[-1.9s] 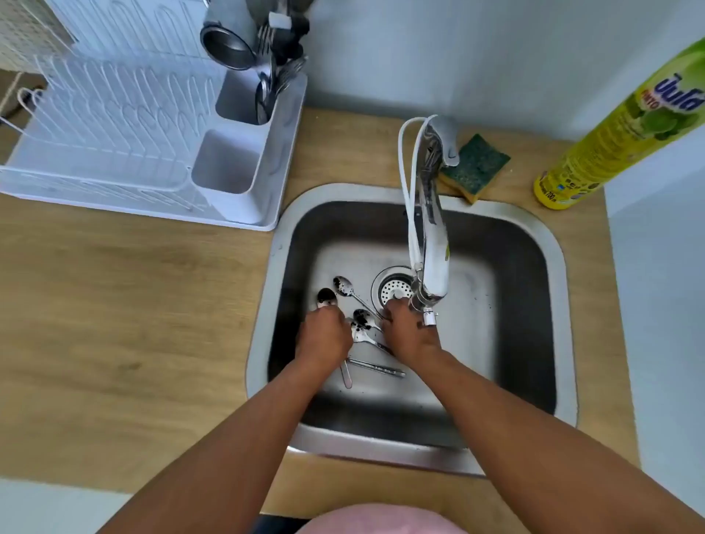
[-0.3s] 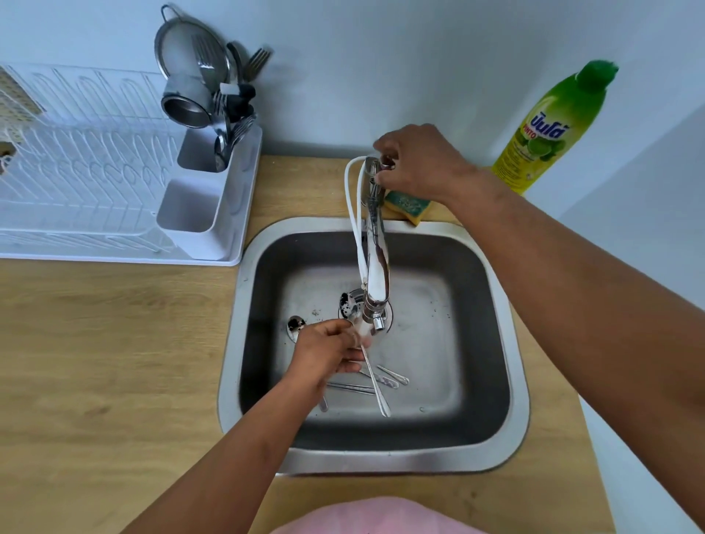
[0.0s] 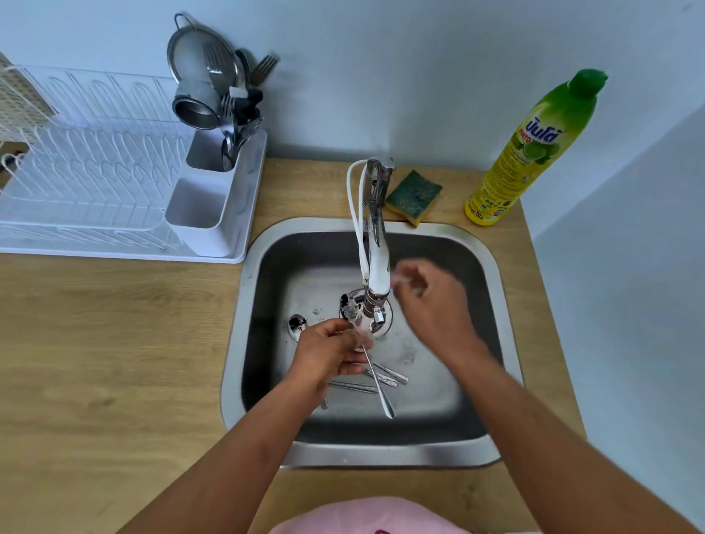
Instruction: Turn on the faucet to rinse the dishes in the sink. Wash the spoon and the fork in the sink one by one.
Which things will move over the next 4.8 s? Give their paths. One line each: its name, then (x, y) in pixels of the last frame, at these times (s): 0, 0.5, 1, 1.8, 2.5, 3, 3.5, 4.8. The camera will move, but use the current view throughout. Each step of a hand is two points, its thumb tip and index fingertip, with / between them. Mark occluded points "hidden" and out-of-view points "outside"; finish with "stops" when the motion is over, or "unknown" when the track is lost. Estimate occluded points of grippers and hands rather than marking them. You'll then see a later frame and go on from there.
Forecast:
small steel spoon: (371, 367) (377, 364) (376, 393) (375, 373) (431, 341) stops
small steel spoon: hidden hidden hidden hidden (373, 352) (365, 369) (379, 380) (391, 377)
steel spoon: (380, 378) (380, 378) (380, 378) (380, 378) (380, 378) hidden hidden (338, 349)
left hand: (363, 337)/(360, 333) (375, 340)/(371, 342) (367, 325)/(378, 334) (322, 334)/(323, 330) (339, 328)/(342, 327) (353, 318)/(359, 317) (371, 330)/(377, 336) (346, 358)/(344, 359)
right hand: (392, 288)/(393, 279) (377, 367)/(361, 361) (372, 357)/(357, 358) (362, 335)/(343, 342) (434, 342)/(425, 341) (358, 347)/(350, 346) (374, 349)/(362, 352) (378, 345)/(375, 337)

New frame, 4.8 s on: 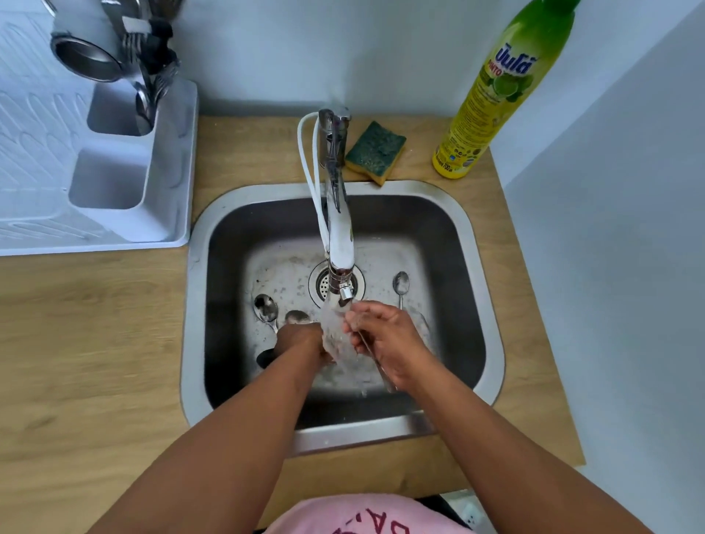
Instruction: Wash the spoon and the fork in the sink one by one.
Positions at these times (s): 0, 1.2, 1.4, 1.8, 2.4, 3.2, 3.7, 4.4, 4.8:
small steel spoon: (369, 348) (393, 306) stops
steel spoon: (308, 328) (334, 345) (351, 381) (355, 369) (334, 363) (379, 314) (411, 310) stops
steel spoon: (274, 327) (274, 327) (274, 327) (274, 327) (274, 327) (290, 330) (322, 326) (336, 333) (364, 361)
left hand: (321, 333)/(319, 335) (327, 305)/(326, 301) (321, 295)/(326, 288) (327, 300)/(334, 286) (329, 299)/(342, 287) (289, 318)/(290, 333) (317, 308)/(314, 313) (322, 296)/(325, 284) (323, 289)/(331, 279)
right hand: (351, 318)/(347, 310) (338, 335)/(324, 342) (345, 347)/(328, 350) (334, 306)/(327, 315) (330, 319)/(327, 316) (377, 313)/(373, 303) (373, 316)/(386, 292) (340, 331)/(331, 326) (341, 293)/(331, 311)

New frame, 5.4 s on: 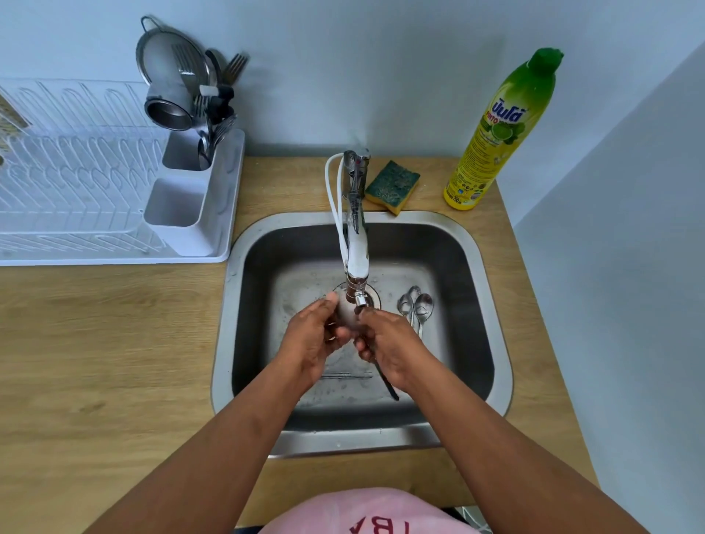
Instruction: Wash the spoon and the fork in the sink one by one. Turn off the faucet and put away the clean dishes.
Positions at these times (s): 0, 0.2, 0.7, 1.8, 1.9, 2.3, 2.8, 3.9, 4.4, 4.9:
steel spoon: (373, 355) (370, 335) (405, 343) (421, 341) (421, 341) (421, 341) (421, 341) (421, 341) (423, 322) hidden
steel spoon with patterned handle: (336, 377) (336, 377) (330, 354) (355, 337) (359, 341) (355, 334) (344, 352) (334, 345) stops
left hand: (332, 303)/(347, 306) (327, 354)/(332, 369) (331, 346)/(327, 350) (342, 298)/(358, 305) (341, 300)/(367, 310) (353, 327)/(359, 325) (349, 321)/(352, 320) (342, 327)/(341, 319) (345, 316)/(348, 319) (338, 326)/(341, 331)
right hand: (351, 317)/(347, 319) (346, 325)/(346, 322) (399, 334)/(395, 320) (349, 320)/(331, 330) (347, 316)/(332, 326) (355, 336)/(350, 334) (356, 176)/(357, 153) (383, 192)/(383, 175) (393, 343)/(414, 334) (375, 338)/(374, 342)

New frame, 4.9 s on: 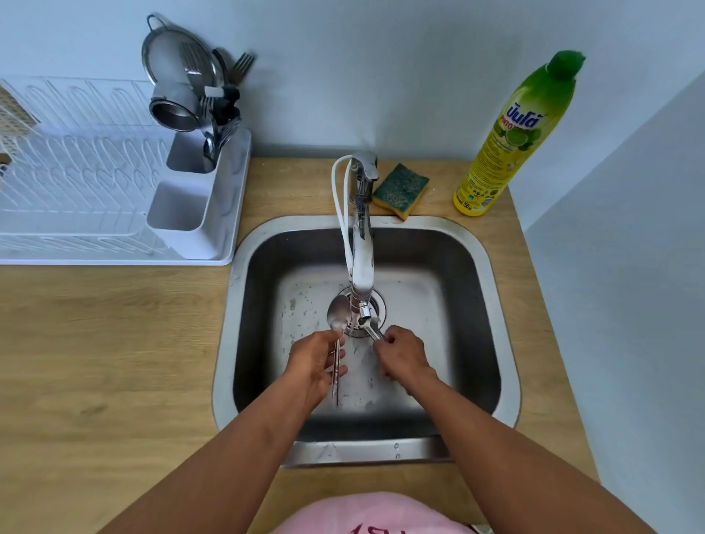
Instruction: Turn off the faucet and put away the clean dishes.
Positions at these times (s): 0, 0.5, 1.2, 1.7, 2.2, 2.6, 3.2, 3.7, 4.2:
steel spoon with patterned handle: (337, 350) (339, 335) hidden hidden hidden hidden hidden hidden hidden
bunch of steel spoons: (377, 334) (359, 338) (361, 348) (364, 357) (341, 340) (315, 332) (236, 233) (224, 206) (126, 111)
left hand: (342, 333)/(344, 338) (350, 333)/(358, 332) (355, 289)/(364, 297) (343, 287)/(377, 309) (346, 318)/(356, 322) (317, 315)/(330, 319) (243, 224)/(266, 227) (218, 213)/(245, 211) (116, 126)/(138, 140)
right hand: (379, 346)/(378, 350) (358, 344)/(356, 348) (354, 355)/(351, 376) (359, 331)/(349, 360) (389, 250)/(391, 233) (358, 204)/(364, 193) (243, 259)/(258, 258) (217, 219)/(225, 241) (123, 135)/(134, 164)

